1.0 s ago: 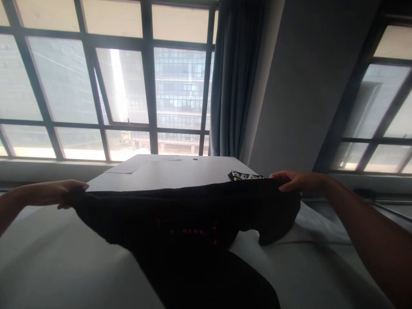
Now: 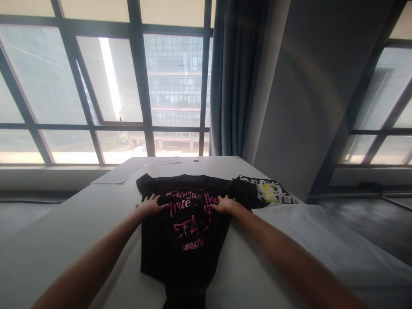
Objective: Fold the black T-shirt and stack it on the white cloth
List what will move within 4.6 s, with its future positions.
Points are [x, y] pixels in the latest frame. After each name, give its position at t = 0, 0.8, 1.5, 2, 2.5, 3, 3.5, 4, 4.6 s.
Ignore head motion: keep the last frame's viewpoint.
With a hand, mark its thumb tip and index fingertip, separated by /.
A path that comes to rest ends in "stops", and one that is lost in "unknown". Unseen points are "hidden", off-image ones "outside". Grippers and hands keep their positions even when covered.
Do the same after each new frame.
black T-shirt with pink lettering: [187, 232] [190, 234] [191, 243] [190, 261] [192, 272] outside [192, 282] [192, 290] outside
left hand: [171, 205]/[160, 196] [160, 218]/[154, 208] [166, 277]/[173, 248] [118, 294]/[128, 274] outside/[75, 296] outside [100, 307]/[106, 265] [107, 292]/[99, 265] outside

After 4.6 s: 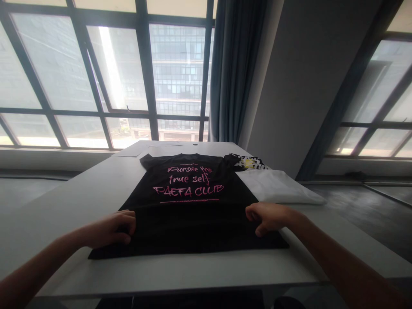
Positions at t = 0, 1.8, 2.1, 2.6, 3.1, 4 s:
left hand: [132, 240]/[128, 238] [156, 143]/[156, 143] [191, 165]/[192, 163] [192, 155]/[191, 157] [176, 158]/[175, 158] [169, 154]/[167, 154]
right hand: [258, 236]/[251, 223] [212, 174]/[213, 176] [212, 174]/[213, 176] [212, 174]/[214, 176] [201, 162]/[204, 167] [191, 160]/[193, 156]

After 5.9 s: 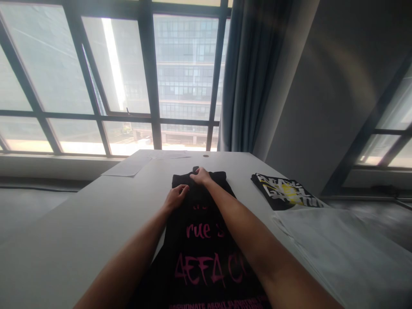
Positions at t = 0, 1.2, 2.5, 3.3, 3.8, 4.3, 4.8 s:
black T-shirt with pink lettering: [200, 245] [203, 249] [210, 231] [236, 261] [230, 254] [240, 259] [233, 263]
left hand: [188, 186]/[189, 185] [188, 196]/[190, 189] [184, 210]/[182, 213] outside/[217, 289] outside/[183, 291] [181, 298]/[191, 286] outside
right hand: [185, 177]/[191, 173] [193, 205]/[197, 194] [220, 206]/[226, 201] [275, 275]/[266, 258] outside/[275, 274] [303, 293]/[281, 260] outside/[275, 307]

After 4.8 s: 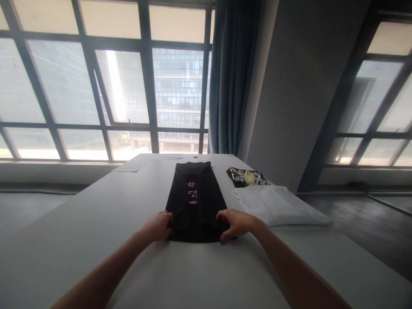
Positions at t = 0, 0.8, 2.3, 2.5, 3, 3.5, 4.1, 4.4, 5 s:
black T-shirt with pink lettering: [196, 203] [197, 205] [198, 203] [199, 218] [195, 204] stops
left hand: [168, 232]/[171, 228] [167, 233]/[174, 234] [170, 223]/[173, 225] [168, 231]/[166, 232] [175, 212]/[172, 204] [171, 204]/[172, 197] [177, 206]/[178, 198] [188, 219]/[185, 207] [198, 208]/[194, 198]
right hand: [224, 243]/[216, 222] [226, 234]/[224, 232] [233, 226]/[227, 227] [236, 226]/[235, 225] [218, 207]/[219, 192] [220, 204]/[216, 196] [215, 203]/[215, 195] [206, 218]/[204, 207] [207, 218]/[204, 207]

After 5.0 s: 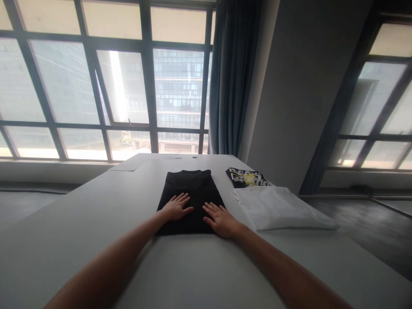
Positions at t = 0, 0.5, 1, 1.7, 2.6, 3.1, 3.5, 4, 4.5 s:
left hand: [194, 207]/[191, 197] [182, 201]/[180, 192] [167, 204]/[166, 196] [161, 233]/[169, 218] [167, 176]/[164, 180] [164, 182]/[165, 172] [184, 192]/[185, 188] [177, 194]/[170, 189] [180, 187]/[175, 182]
right hand: [203, 218]/[200, 207] [193, 201]/[195, 192] [221, 205]/[218, 198] [226, 216]/[219, 213] [214, 178]/[215, 179] [212, 183]/[211, 176] [192, 192]/[191, 186] [195, 196]/[201, 189] [194, 188]/[200, 182]

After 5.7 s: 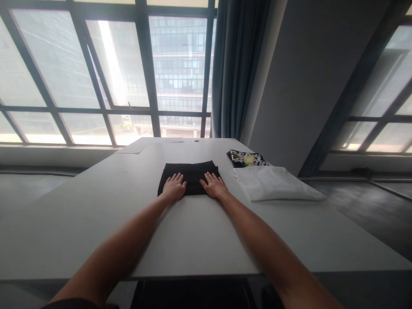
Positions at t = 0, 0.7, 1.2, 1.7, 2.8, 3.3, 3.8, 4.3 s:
black T-shirt with pink lettering: [191, 179] [191, 178] [191, 179] [197, 178] [220, 170] [269, 165] [277, 179] [274, 179]
left hand: [186, 182]/[184, 175] [166, 180]/[165, 177] [163, 182]/[163, 180] [165, 184]/[164, 183] [166, 187]/[165, 182] stops
right hand: [200, 180]/[206, 174] [211, 179]/[223, 176] [213, 175]/[217, 174] [224, 177]/[220, 168] [247, 155]/[238, 145] [302, 149]/[297, 138] [312, 174]/[308, 167] [291, 168]/[298, 166]

